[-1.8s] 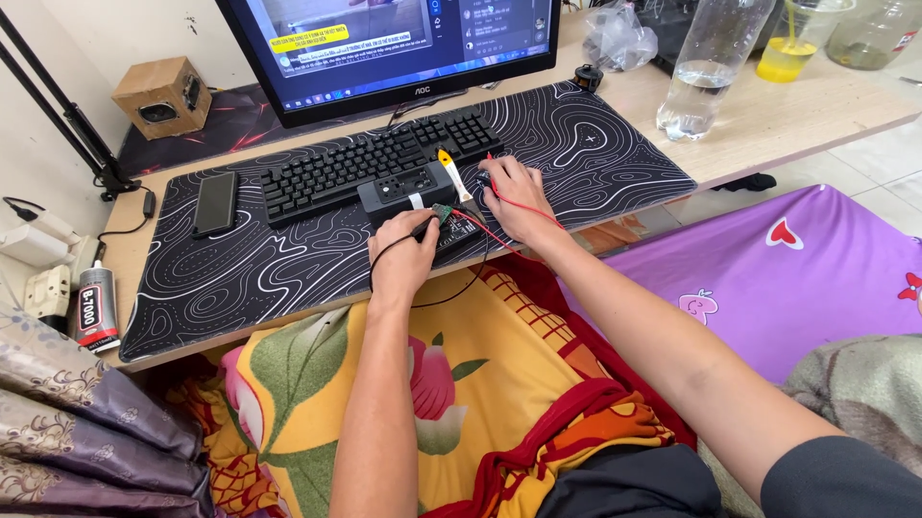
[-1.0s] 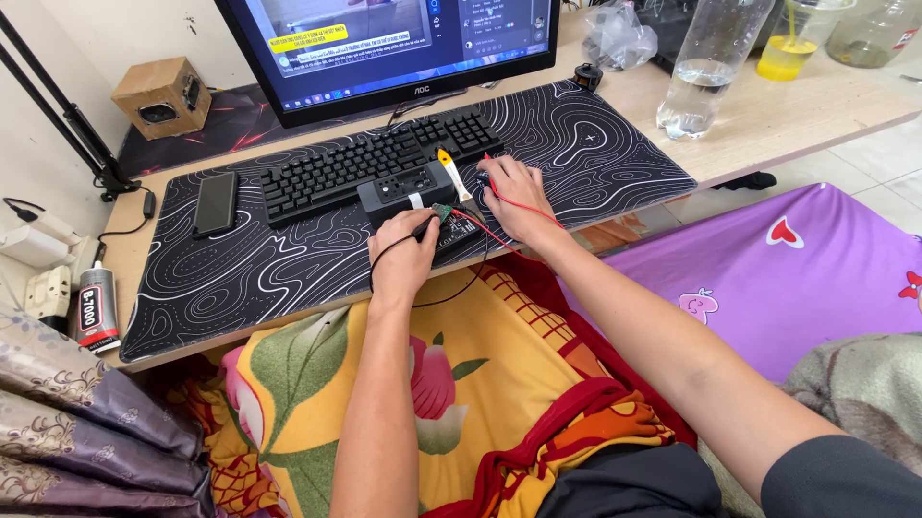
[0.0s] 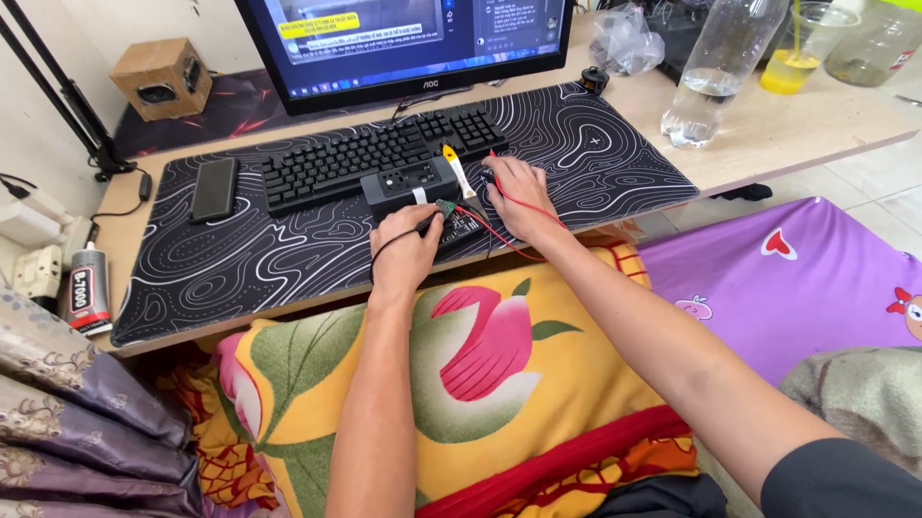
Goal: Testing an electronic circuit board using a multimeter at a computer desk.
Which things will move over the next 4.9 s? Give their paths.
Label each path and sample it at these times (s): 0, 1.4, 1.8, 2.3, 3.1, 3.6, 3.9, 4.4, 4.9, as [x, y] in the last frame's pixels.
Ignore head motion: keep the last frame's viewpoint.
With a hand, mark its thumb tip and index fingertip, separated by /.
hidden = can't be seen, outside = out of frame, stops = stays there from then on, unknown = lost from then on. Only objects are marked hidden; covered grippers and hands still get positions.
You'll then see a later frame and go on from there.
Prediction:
red multimeter probe: [497, 176] [495, 177] [492, 181] [494, 181] [467, 181] stops
black computer mouse: [491, 177] hidden [486, 182] [490, 182] [519, 194] stops
right hand: [489, 187]/[483, 162] [491, 188]/[481, 165] [488, 190]/[477, 166] [491, 191]/[479, 165] [455, 177]/[455, 201] [462, 178]/[451, 192] [451, 195]/[453, 195] stops

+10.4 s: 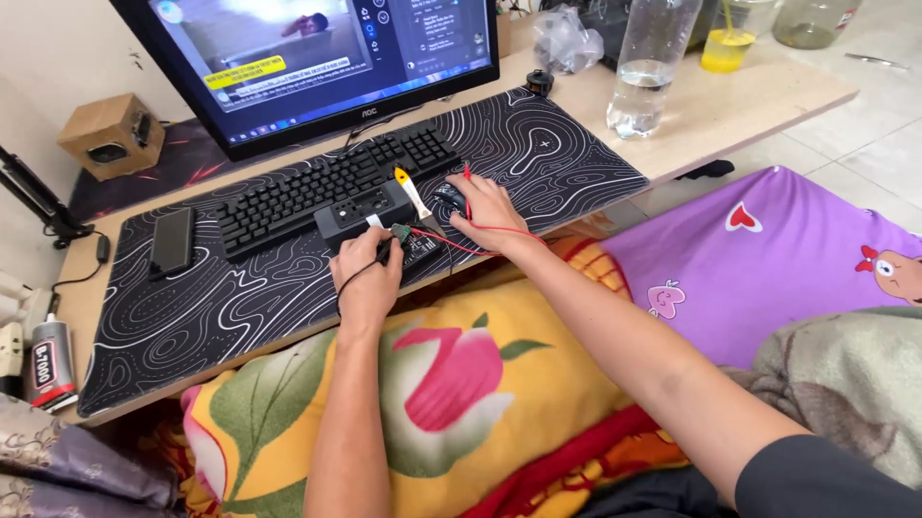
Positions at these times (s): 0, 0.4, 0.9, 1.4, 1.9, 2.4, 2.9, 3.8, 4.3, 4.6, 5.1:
red multimeter probe: [467, 190] [475, 180] [477, 178] [475, 177] [423, 207] [430, 211] [423, 210] [415, 200] [416, 205] [417, 199] [407, 219]
black computer mouse: [458, 200] [462, 195] [467, 192] [465, 196] [480, 197] stops
right hand: [453, 218]/[446, 179] [458, 208]/[455, 173] [464, 207]/[458, 176] [462, 211]/[456, 179] [409, 209]/[397, 199] [408, 216]/[408, 218] [404, 217]/[401, 215] [401, 205]/[404, 207] [400, 214]/[403, 214] [400, 207]/[408, 212] [388, 220]/[391, 226]

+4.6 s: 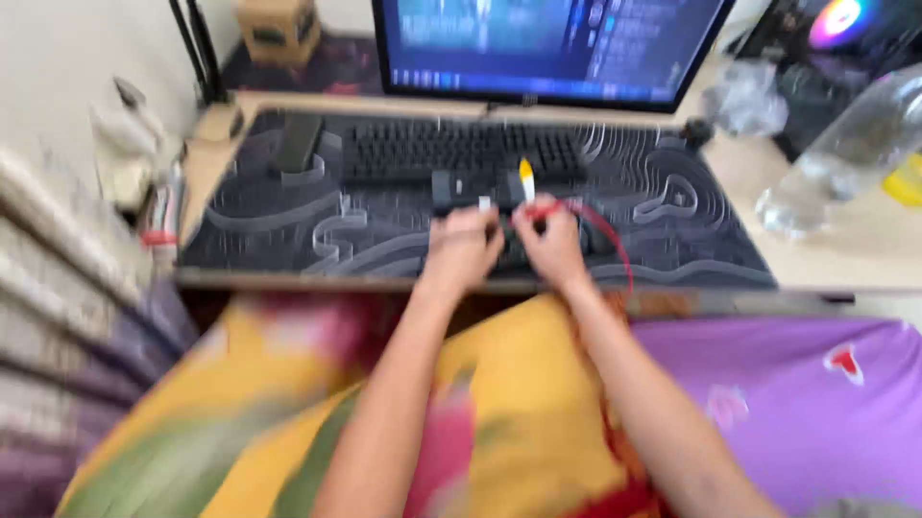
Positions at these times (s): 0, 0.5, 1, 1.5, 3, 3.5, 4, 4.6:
red multimeter probe: [536, 211] [519, 227] [537, 227] [554, 223] hidden hidden hidden hidden
black multimeter probe: [490, 230] [475, 249] [489, 247] stops
yellow floral blanket: [447, 417] [447, 417] [447, 417] [447, 417] hidden hidden [564, 397] [519, 395]
left hand: [501, 233]/[495, 228] [483, 242]/[481, 240] [499, 238]/[497, 239] [504, 238]/[504, 237] stops
right hand: [518, 213]/[522, 219] [501, 220]/[501, 226] [520, 217]/[523, 225] [535, 215]/[532, 223] unknown

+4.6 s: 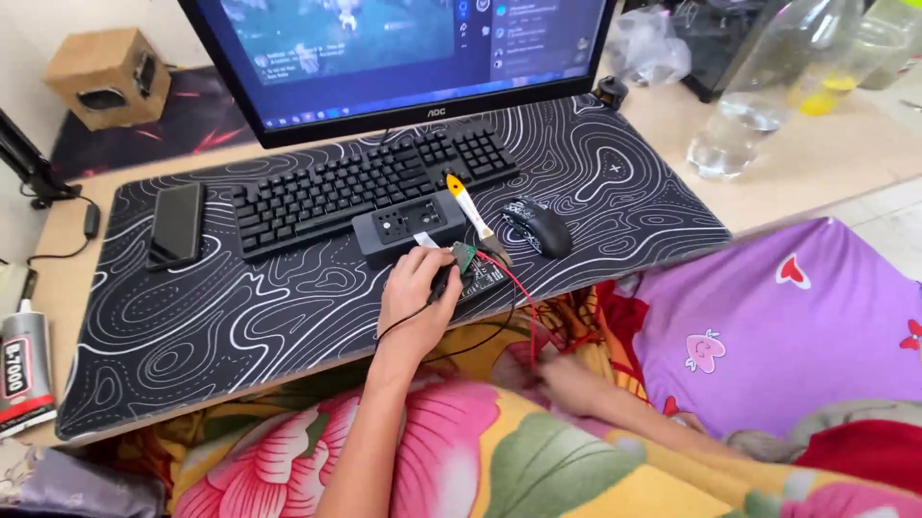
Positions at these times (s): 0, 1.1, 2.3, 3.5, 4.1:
red multimeter probe: hidden [644, 308] [549, 209] [539, 224] [571, 199]
black computer mouse: [537, 226] [537, 226] [539, 222] [533, 238] [551, 207]
right hand: [539, 393]/[534, 385] [654, 318]/[636, 315] [530, 236]/[531, 197] [527, 248]/[519, 217] [553, 210]/[548, 189]

